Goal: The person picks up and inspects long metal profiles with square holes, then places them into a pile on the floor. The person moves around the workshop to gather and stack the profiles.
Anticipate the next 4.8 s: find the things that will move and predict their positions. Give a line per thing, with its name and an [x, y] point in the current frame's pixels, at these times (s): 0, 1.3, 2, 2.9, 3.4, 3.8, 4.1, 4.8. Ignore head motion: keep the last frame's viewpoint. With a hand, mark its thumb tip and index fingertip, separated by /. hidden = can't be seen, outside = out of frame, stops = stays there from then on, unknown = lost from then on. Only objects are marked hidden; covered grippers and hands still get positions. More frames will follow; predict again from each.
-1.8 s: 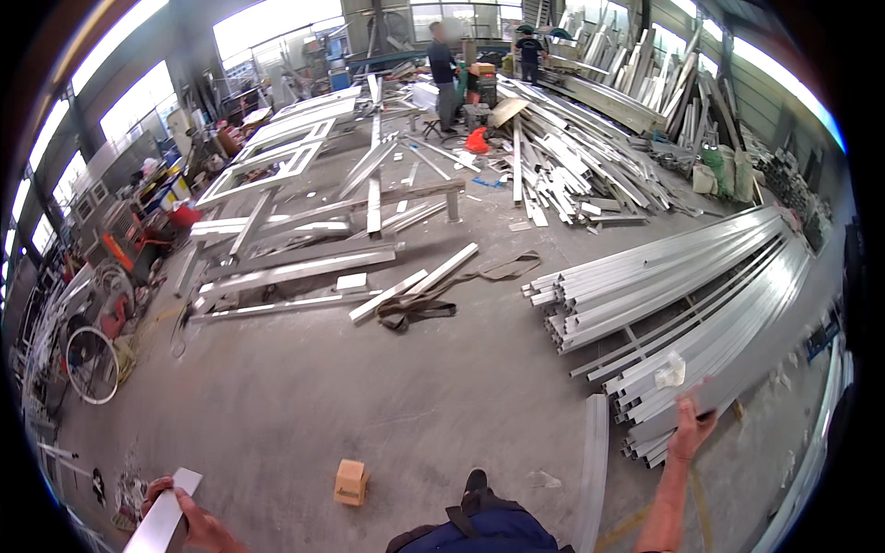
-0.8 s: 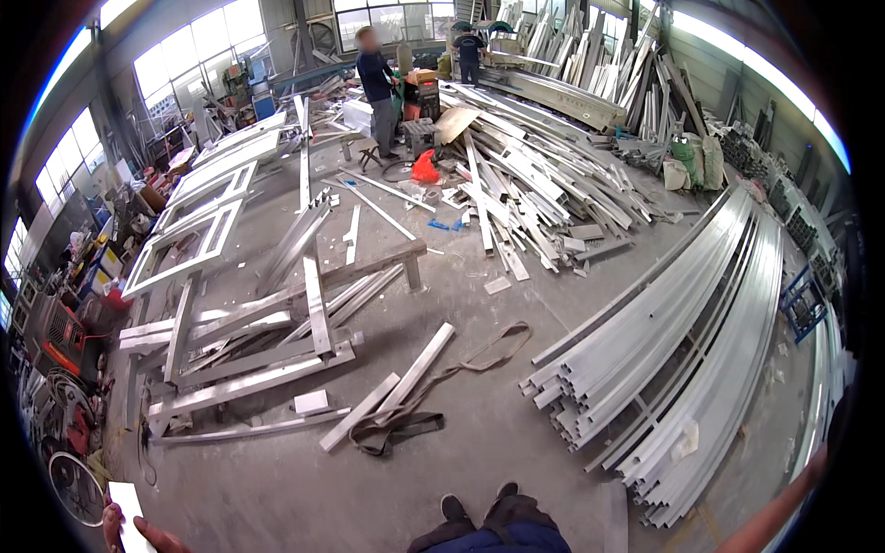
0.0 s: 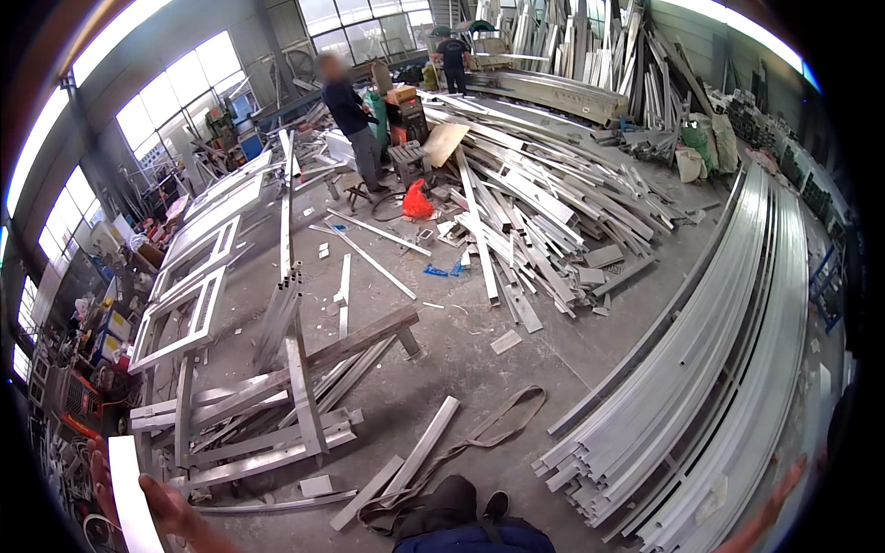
shorter aluminium rectangular profile: [133, 509] [400, 144] [536, 97] [616, 104] [655, 97] [679, 106] [676, 102] [689, 100]
long aluminium square tube: hidden hidden hidden hidden [779, 165] [745, 146] [725, 137] [689, 124]
left hand: [134, 476]/[99, 472] [414, 143]/[385, 123] [550, 101]/[526, 89] [622, 109]/[609, 101] [657, 100]/[650, 93] [681, 110]/[672, 96] [678, 105]/[668, 93] [689, 103]/[682, 94]
right hand: [545, 492]/[546, 479] [564, 264]/[566, 265] [693, 204]/[699, 203] unknown

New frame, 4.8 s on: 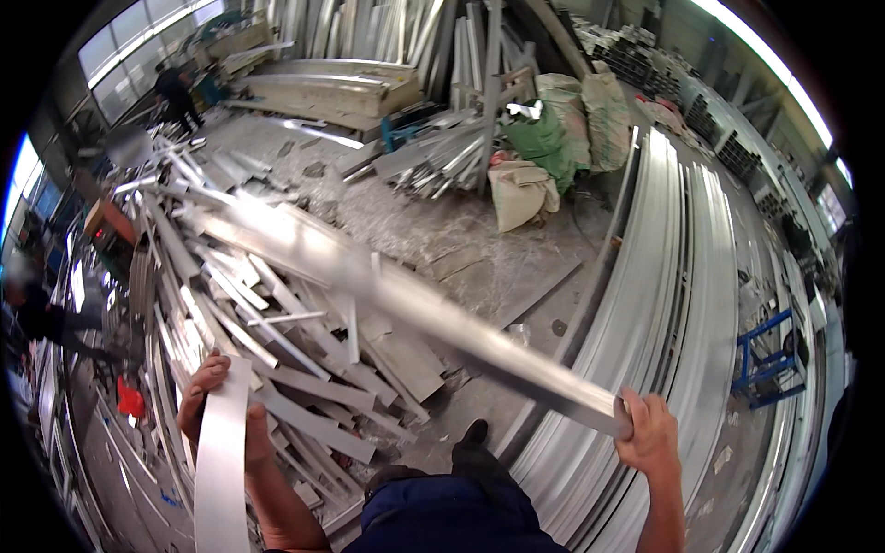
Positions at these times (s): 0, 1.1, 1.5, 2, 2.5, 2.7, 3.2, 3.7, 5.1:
shorter aluminium rectangular profile: [221, 470] [390, 141] [364, 133] [348, 68] [285, 85] [264, 80] [237, 87] [207, 77] [316, 65]
long aluminium square tube: [408, 304] [628, 154] [441, 138] [408, 10] [396, 31] [380, 17] [347, 27] [331, 23] [364, 64]
left hand: [266, 417]/[194, 390] [389, 126]/[352, 116] [354, 130]/[326, 131] [340, 73]/[320, 69] [287, 86]/[271, 86] [268, 81]/[253, 81] [243, 86]/[232, 88] [235, 81]/[232, 88] [299, 69]/[296, 72]
right hand: [624, 430]/[629, 399] [594, 187]/[589, 192] [468, 123]/[457, 129] [430, 83]/[429, 79] [379, 40]/[384, 30] [366, 22]/[373, 12] [338, 28]/[343, 20] [305, 51]/[310, 47] [329, 88]/[336, 90]

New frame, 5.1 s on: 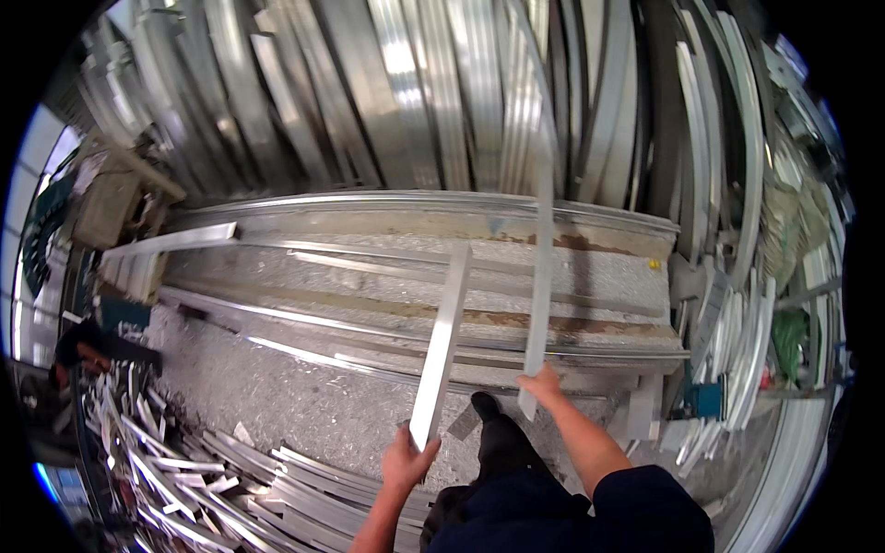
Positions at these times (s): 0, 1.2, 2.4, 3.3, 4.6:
long aluminium square tube: [543, 228] [185, 224] [143, 363] [342, 526] hidden
left hand: [439, 441]/[412, 426] [298, 494]/[300, 497] [211, 408]/[221, 412] [496, 552]/outside outside
right hand: [520, 378]/[535, 367] [334, 237]/[331, 220] [212, 393]/[223, 389] [323, 515]/[329, 510] [353, 472]/[356, 463]

